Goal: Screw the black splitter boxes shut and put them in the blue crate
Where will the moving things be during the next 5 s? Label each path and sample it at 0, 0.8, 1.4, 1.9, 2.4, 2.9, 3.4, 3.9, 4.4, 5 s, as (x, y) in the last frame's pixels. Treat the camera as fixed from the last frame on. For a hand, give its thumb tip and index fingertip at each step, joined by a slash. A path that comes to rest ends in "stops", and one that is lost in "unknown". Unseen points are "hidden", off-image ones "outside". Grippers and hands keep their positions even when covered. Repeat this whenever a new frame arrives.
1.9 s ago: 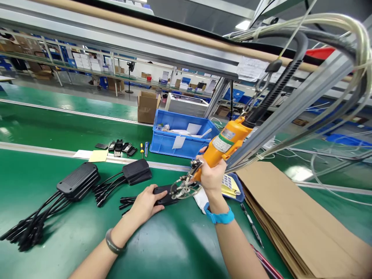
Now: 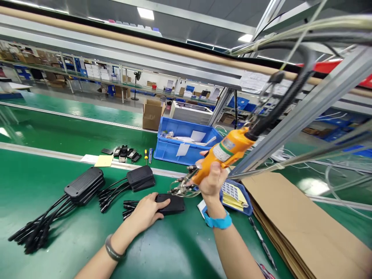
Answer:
orange electric screwdriver: (221, 155) (189, 144) (199, 150) (209, 147) (192, 157) (251, 146) (224, 158) (218, 162) (250, 142) (213, 152)
black splitter box with cables: (169, 204) (170, 203) (171, 204) (168, 202) (165, 200) (152, 177) (141, 170) stops
left hand: (161, 215)/(170, 199) (164, 214)/(170, 199) (163, 213)/(170, 198) (165, 214)/(164, 197) (167, 214)/(166, 195) (148, 187)/(151, 177) (163, 210)/(166, 194) (163, 216)/(169, 199) stops
right hand: (216, 158)/(203, 155) (173, 150)/(175, 150) (176, 154)/(181, 152) (184, 157)/(189, 151) (170, 168)/(176, 164) (211, 157)/(216, 152) (201, 165)/(204, 161) (196, 170)/(200, 167) (239, 150)/(219, 146) (211, 156)/(199, 154)

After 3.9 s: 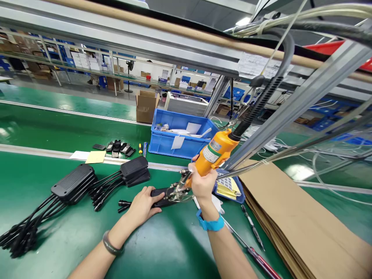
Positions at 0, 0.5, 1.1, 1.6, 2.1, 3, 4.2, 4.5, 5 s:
orange electric screwdriver: (212, 155) (244, 133) (207, 145) (213, 145) (210, 144) (209, 146) (190, 141) (183, 141) (233, 129)
right hand: (190, 163)/(193, 161) (233, 142)/(213, 138) (205, 149)/(193, 147) (208, 149)/(195, 147) (207, 149)/(194, 148) (205, 150)/(193, 150) (184, 147)/(176, 145) (175, 148)/(169, 149) (213, 145)/(196, 142)

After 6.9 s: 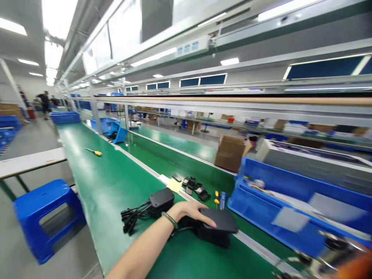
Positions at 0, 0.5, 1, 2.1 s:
bunch of black splitter boxes: (213, 235) (214, 251) (214, 269) outside

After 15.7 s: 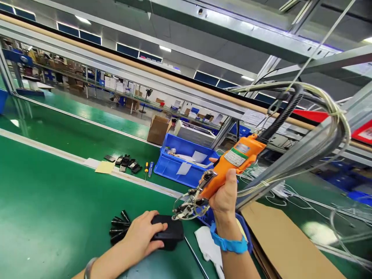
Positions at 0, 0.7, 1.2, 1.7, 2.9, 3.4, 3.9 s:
orange electric screwdriver: (230, 164) (231, 173) (265, 173) (243, 185) hidden hidden (231, 162)
left hand: (159, 248)/(167, 226) (157, 244)/(166, 227) (157, 240)/(164, 225) (158, 241)/(165, 227) (158, 246)/(165, 228) unknown
right hand: (230, 167)/(212, 158) (228, 181)/(209, 175) (272, 182)/(236, 165) (238, 194)/(220, 181) unknown

